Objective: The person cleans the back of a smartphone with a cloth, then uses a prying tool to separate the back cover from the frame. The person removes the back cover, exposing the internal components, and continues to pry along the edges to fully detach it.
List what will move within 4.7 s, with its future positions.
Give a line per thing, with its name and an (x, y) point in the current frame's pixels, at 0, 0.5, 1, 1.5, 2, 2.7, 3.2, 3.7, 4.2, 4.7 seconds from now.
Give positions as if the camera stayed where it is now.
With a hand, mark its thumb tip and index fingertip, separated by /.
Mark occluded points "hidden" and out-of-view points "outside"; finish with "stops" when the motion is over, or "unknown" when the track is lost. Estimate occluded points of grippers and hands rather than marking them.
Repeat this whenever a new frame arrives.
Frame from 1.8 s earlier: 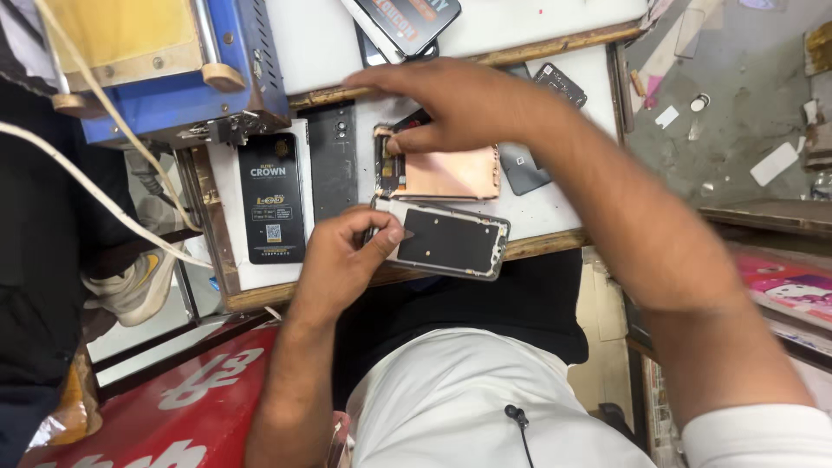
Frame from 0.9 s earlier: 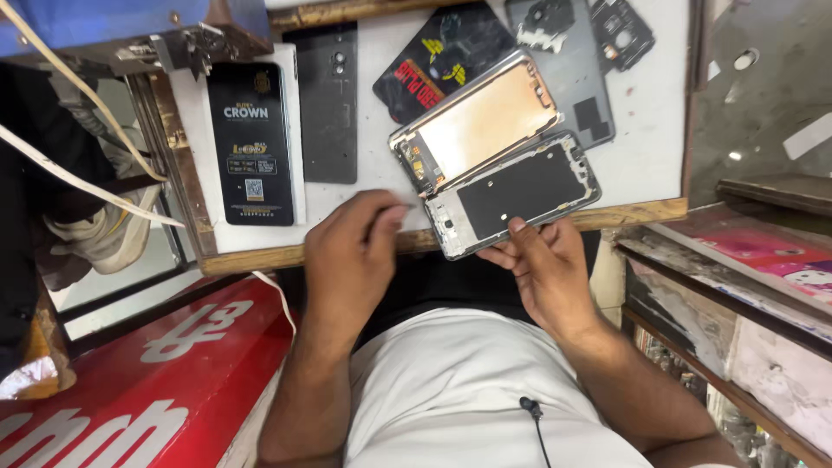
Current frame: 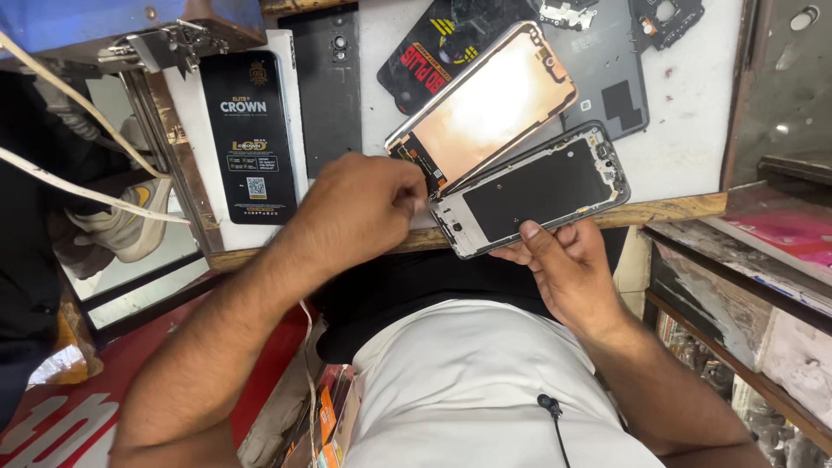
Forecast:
left hand: (407, 199)/(420, 199) (410, 218)/(415, 202) (410, 218)/(417, 201) (418, 211)/(423, 191) (414, 225)/(431, 198) (418, 215)/(420, 200) (425, 226)/(431, 206) (423, 212)/(419, 209) (431, 216)/(438, 197) (438, 208)/(437, 198)

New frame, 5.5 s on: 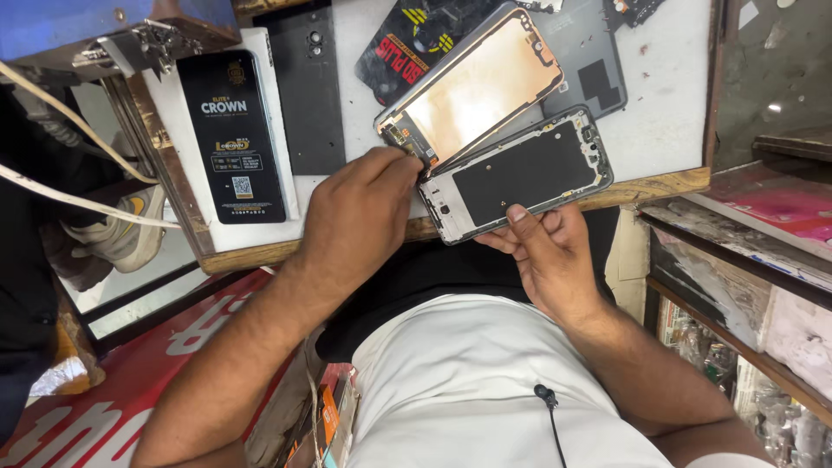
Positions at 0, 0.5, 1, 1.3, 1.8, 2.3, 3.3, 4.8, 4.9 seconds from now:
smartphone frame with black and silver inner plate: (515, 175) (524, 188) (540, 162) (543, 155) (595, 198) (609, 203) (614, 204) (528, 192) (533, 198)
copper-backed phone display panel: (469, 88) (476, 100) (546, 214) (562, 199) (569, 288) (559, 146) (425, 24) hidden hidden
left hand: (408, 185)/(415, 162) (402, 149)/(388, 122) (420, 238)/(426, 227) (407, 237)/(411, 232) (429, 239)/(426, 235) (429, 202)/(418, 188) (360, 171)/(366, 158) unknown
right hand: (519, 207)/(511, 194) (527, 216)/(504, 201) (542, 214)/(522, 218) (561, 214)/(557, 194) (577, 256)/(562, 194) (539, 229)/(506, 201) (543, 223)/(533, 168) (502, 224)/(478, 161) (507, 229)/(484, 167)

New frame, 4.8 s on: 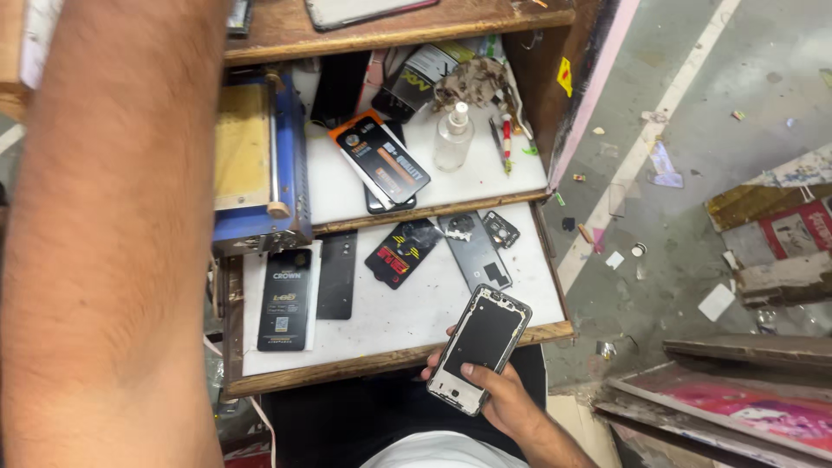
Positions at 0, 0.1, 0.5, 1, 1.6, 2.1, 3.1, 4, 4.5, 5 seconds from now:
smartphone frame with black and silver inner plate: (480, 350) (484, 354) (498, 346) (497, 333) (510, 344) (505, 342) (499, 309) (493, 348) (477, 369) (476, 368)
small thin metal prying blade: hidden hidden hidden hidden (428, 355) (429, 344) hidden (425, 334) hidden hidden
right hand: (465, 369)/(449, 333) (469, 372)/(453, 336) (489, 364)/(468, 329) (521, 332)/(469, 312) (516, 360)/(478, 319) (502, 361)/(477, 316) (513, 314)/(477, 290) (488, 360)/(469, 315) (463, 381)/(456, 327) (464, 379)/(458, 328)

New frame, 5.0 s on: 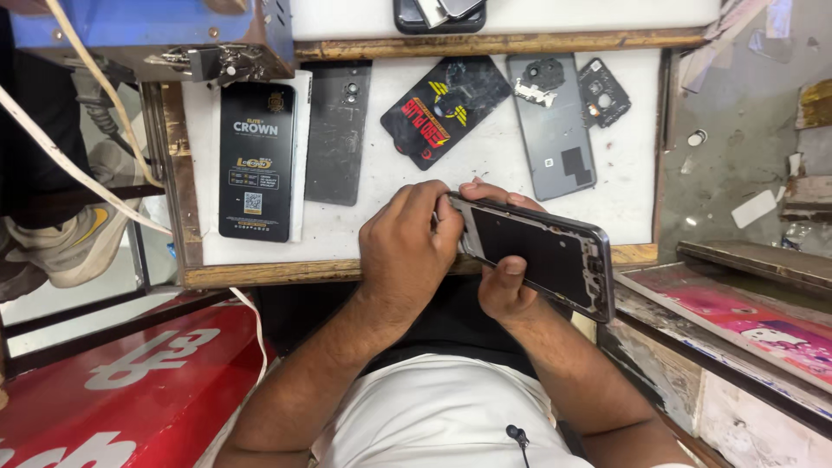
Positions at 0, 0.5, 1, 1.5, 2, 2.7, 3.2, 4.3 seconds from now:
smartphone frame with black and silver inner plate: (530, 252) (570, 203) (529, 279) (548, 268) (625, 192) (494, 325) (603, 236) (506, 294)
left hand: (444, 200)/(443, 192) (458, 254)/(445, 246) (443, 220)/(441, 208) (438, 221)/(432, 221) (475, 293)/(461, 278) (475, 259)/(479, 251) (468, 261)/(464, 262) (468, 234)/(461, 224)
right hand: (512, 264)/(513, 195) (592, 222)/(549, 166) (518, 305)/(506, 226) (532, 291)/(535, 208) (653, 215)/(610, 152) (467, 306)/(477, 278) (595, 264)/(578, 182) (484, 298)/(482, 229)

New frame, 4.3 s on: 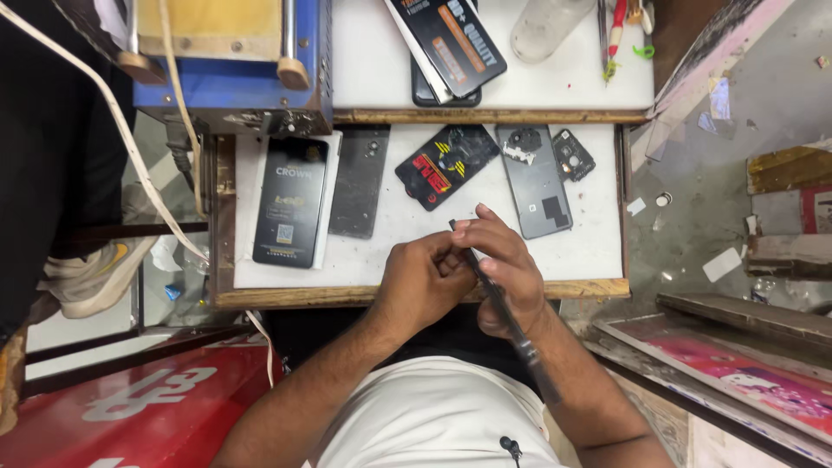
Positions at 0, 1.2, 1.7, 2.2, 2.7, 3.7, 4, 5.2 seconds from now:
smartphone frame with black and silver inner plate: (504, 312) (493, 270) (512, 274) (507, 298) (503, 288) (491, 268) (466, 285) (462, 245)
left hand: (469, 268)/(463, 261) (431, 236)/(432, 229) (432, 273)/(438, 257) (451, 246)/(447, 242) (442, 238)/(439, 240) (439, 218)/(435, 213) (432, 225)/(438, 216) (448, 183)/(457, 167)
right hand: (486, 316)/(485, 258) (534, 297)/(519, 270) (550, 302)/(533, 274) (538, 340)/(547, 315) (533, 330)/(542, 302) (524, 298)/(522, 272) (479, 304)/(472, 267) (468, 230)/(466, 221)

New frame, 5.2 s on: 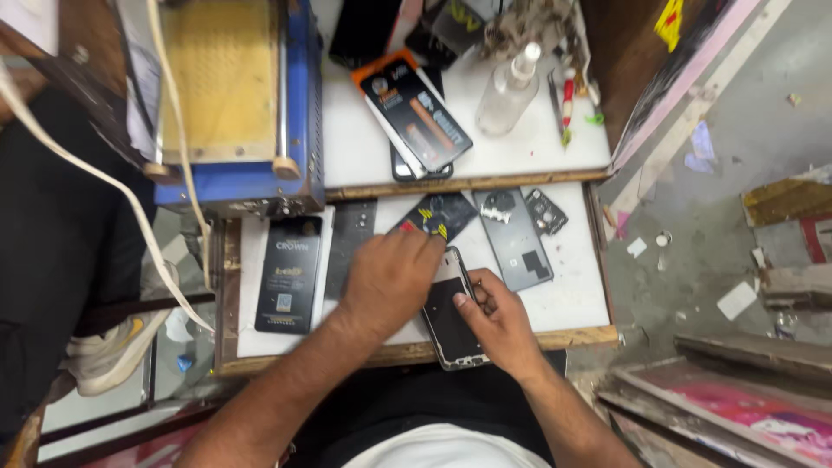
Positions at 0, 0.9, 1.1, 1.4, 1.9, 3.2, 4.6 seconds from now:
left hand: (431, 259)/(438, 245) (378, 279)/(379, 273) (262, 247)/(251, 236) (260, 225)/(244, 216) (406, 278)/(407, 263) (411, 271)/(412, 257) (419, 265)/(415, 257)
right hand: (458, 297)/(455, 289) (460, 290)/(455, 280) (456, 294)/(450, 285) (455, 302)/(449, 281) (458, 302)/(455, 271) stops

